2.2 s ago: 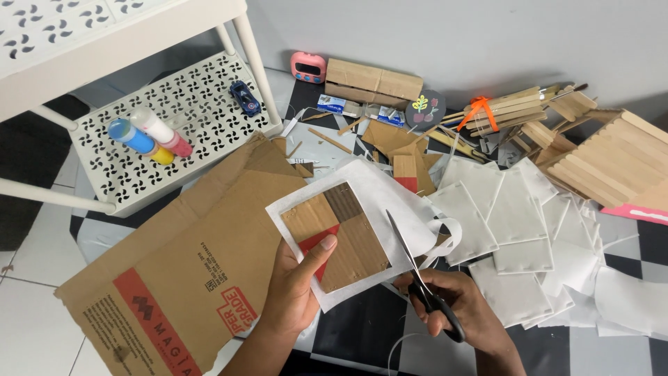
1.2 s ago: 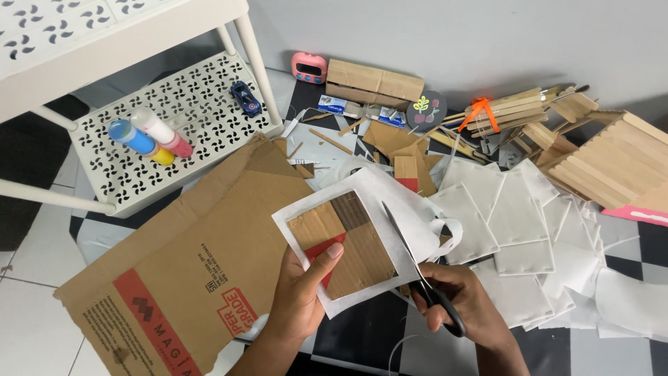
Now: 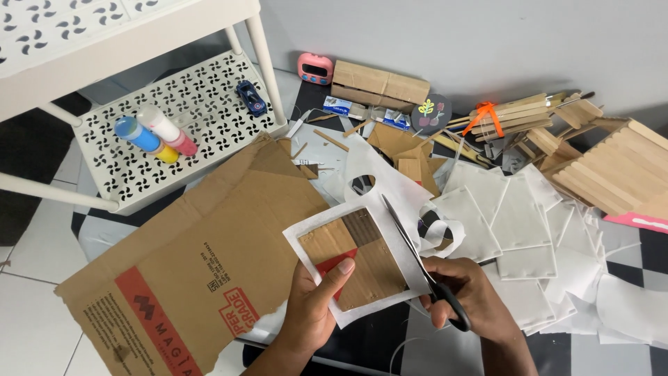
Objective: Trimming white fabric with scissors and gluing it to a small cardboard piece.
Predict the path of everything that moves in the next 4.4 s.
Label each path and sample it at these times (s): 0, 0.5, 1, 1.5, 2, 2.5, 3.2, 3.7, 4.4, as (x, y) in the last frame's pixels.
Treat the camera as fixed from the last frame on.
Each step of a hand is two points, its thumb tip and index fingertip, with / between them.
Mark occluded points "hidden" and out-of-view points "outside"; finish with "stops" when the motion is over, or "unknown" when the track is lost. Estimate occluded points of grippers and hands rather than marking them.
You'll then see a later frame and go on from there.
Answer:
cardboard square with white fabric backing: (353, 258) (352, 262) (350, 265) (351, 267) (355, 269) (337, 257) (343, 176) (373, 195) (377, 198)
black-handled scissors: (422, 267) (422, 264) (416, 263) (415, 259) (412, 257) (408, 224) (403, 223) (406, 241) (406, 241)
white fabric offcut: (395, 192) (387, 195) (374, 192) (370, 190) (365, 192) (339, 177) stops
left hand: (346, 270)/(344, 233) (344, 276)/(346, 240) (342, 278)/(343, 241) (341, 280)/(342, 241) (345, 280)/(348, 245) (330, 268)/(332, 238) (343, 181)/(335, 155) (366, 206)/(367, 188) (366, 209)/(370, 193)
right hand: (442, 320)/(409, 281) (447, 315)/(415, 274) (442, 318)/(416, 280) (445, 314)/(417, 280) (446, 315)/(413, 279) (397, 259)/(404, 231) (401, 219)/(402, 201) (393, 214)/(403, 205) (398, 217)/(407, 207)

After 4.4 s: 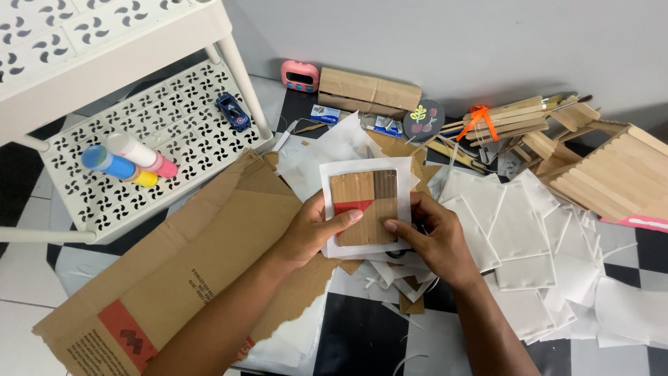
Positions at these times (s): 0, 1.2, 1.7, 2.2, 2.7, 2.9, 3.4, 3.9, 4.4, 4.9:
cardboard square with white fabric backing: (364, 207) (366, 200) (329, 181) (286, 204) (369, 113) (385, 59) (387, 63) (396, 68) (399, 77) (395, 82)
black-handled scissors: (396, 254) (396, 254) (396, 254) (392, 208) (474, 182) (494, 168) (458, 195) (445, 197) stops
left hand: (354, 218)/(358, 201) (353, 216)/(357, 200) (325, 209)/(320, 188) (296, 230)/(285, 203) (382, 137)/(358, 117) (401, 96)/(363, 75) (400, 100)/(365, 83) (409, 98)/(373, 81) (411, 107)/(381, 89) (407, 110)/(379, 96)
right hand: (387, 227)/(395, 216) (397, 219)/(403, 201) (407, 207)/(405, 195) (406, 228)/(402, 197) (437, 224)/(445, 174) (443, 207)/(463, 162) (430, 245)/(430, 184) (419, 247)/(418, 192) stops

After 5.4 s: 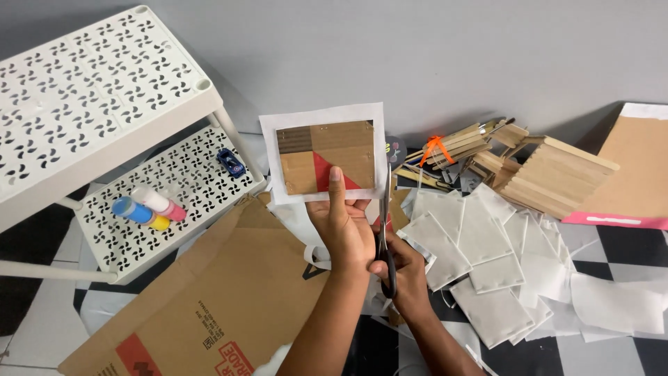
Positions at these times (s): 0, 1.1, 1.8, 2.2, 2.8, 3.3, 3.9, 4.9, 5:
cardboard square with white fabric backing: (326, 156) (324, 166) (328, 168) (342, 170) (360, 176) (367, 179) (346, 173) (323, 169) (322, 169)
black-handled scissors: (384, 230) (379, 235) (383, 235) (392, 230) (404, 230) (408, 229) (405, 230) (382, 242) (383, 242)
left hand: (335, 178)/(327, 161) (333, 186)/(324, 169) (339, 190)/(331, 173) (351, 191)/(346, 178) (367, 195)/(369, 197) (374, 199)/(374, 193) (355, 195)/(346, 179) (336, 192)/(329, 172) (336, 193)/(328, 173)
right hand: (366, 266)/(367, 231) (364, 270)/(365, 236) (367, 271)/(368, 236) (377, 268)/(375, 238) (383, 267)/(386, 235) (385, 267)/(390, 237) (388, 271)/(384, 232) (370, 285)/(366, 246) (369, 284)/(366, 247)

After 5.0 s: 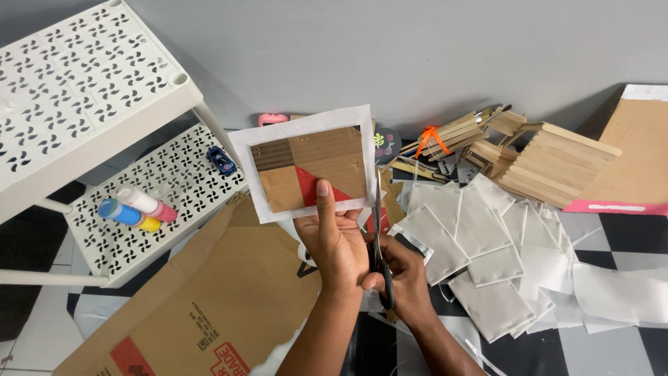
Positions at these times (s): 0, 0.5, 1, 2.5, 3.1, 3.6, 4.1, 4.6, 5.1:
cardboard square with white fabric backing: (309, 167) (309, 167) (319, 169) (334, 171) (349, 173) (362, 176) (366, 176) (372, 177) (373, 178)
black-handled scissors: (377, 240) (376, 240) (383, 235) (392, 230) (403, 227) (409, 225) (412, 224) (416, 224) (419, 223)
left hand: (323, 192)/(316, 170) (324, 192)/(315, 171) (331, 194)/(332, 179) (345, 195)/(345, 180) (358, 198)/(360, 186) (370, 199)/(373, 190) (372, 200)/(376, 191) (377, 201)/(379, 190) (378, 202)/(377, 189)
right hand: (362, 284)/(361, 244) (361, 288)/(361, 244) (367, 282)/(367, 243) (374, 277)/(375, 240) (379, 275)/(391, 233) (386, 272)/(397, 234) (390, 274)/(402, 233) (395, 271)/(405, 232) (397, 270)/(407, 231)

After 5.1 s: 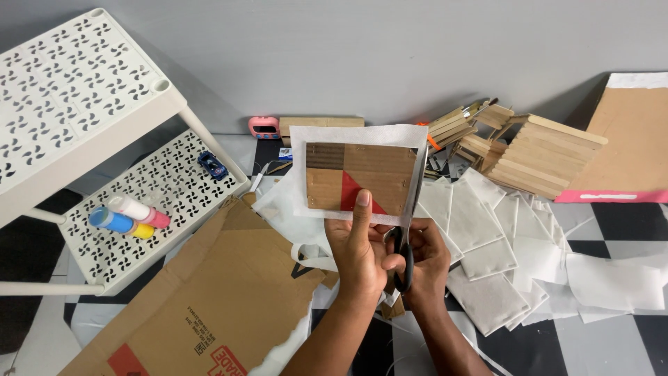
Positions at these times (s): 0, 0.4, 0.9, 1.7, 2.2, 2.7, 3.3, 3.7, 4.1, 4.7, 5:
cardboard square with white fabric backing: (359, 176) (366, 178) (375, 178) (329, 170) (308, 211) (319, 224) (321, 227) (323, 224) (329, 237) (315, 239) (318, 235)
black-handled scissors: (408, 219) (413, 219) (421, 217) (380, 242) (361, 261) (349, 266) stops
left hand: (364, 200)/(364, 187) (370, 201)/(371, 193) (378, 199)/(379, 193) (337, 197)/(318, 171) (301, 228)/(304, 209) (302, 239)/(304, 234) (304, 237)/(310, 230) (304, 237)/(311, 230) (307, 246)/(314, 243) (302, 244)/(311, 241) (302, 240)/(307, 240)
right hand: (387, 268)/(398, 228) (393, 267)/(404, 228) (395, 264)/(409, 225) (358, 250)/(390, 239) (371, 257)/(372, 237) (346, 239)/(350, 233) (349, 241)/(352, 235) (350, 240)/(354, 230) (353, 214)/(352, 201) (335, 213)/(324, 209) (336, 207)/(328, 204)

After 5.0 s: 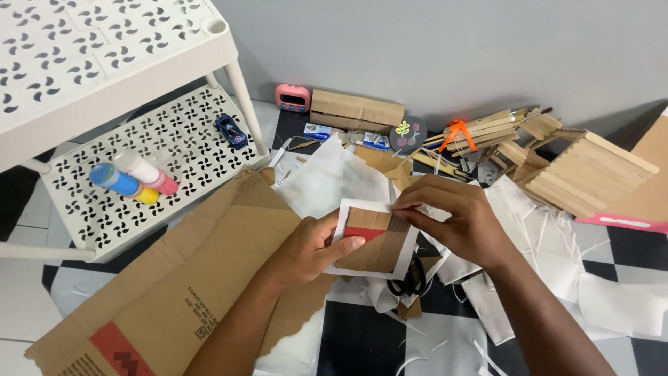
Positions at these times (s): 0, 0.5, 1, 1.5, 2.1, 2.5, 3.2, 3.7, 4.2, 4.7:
cardboard square with white fabric backing: (374, 239) (376, 235) (422, 207) (424, 215) (354, 160) (325, 151) (346, 165) (365, 183) stops
small purple stapler: hidden hidden hidden hidden (390, 240) (373, 231) (384, 216) (373, 224) stops
left hand: (352, 240)/(353, 241) (363, 241)/(358, 242) (336, 216)/(358, 206) (404, 250)/(400, 242) (360, 206)/(347, 194) (335, 194)/(327, 186) (350, 206)/(342, 202) (362, 219)/(357, 212) stops
right hand: (403, 212)/(396, 209) (419, 220)/(407, 213) (448, 245)/(453, 253) (448, 260)/(445, 269) (388, 245)/(400, 243) (371, 244)/(373, 205) (381, 226)/(370, 216) (370, 233)/(373, 209) (367, 239)/(374, 214) (365, 235)/(370, 215)

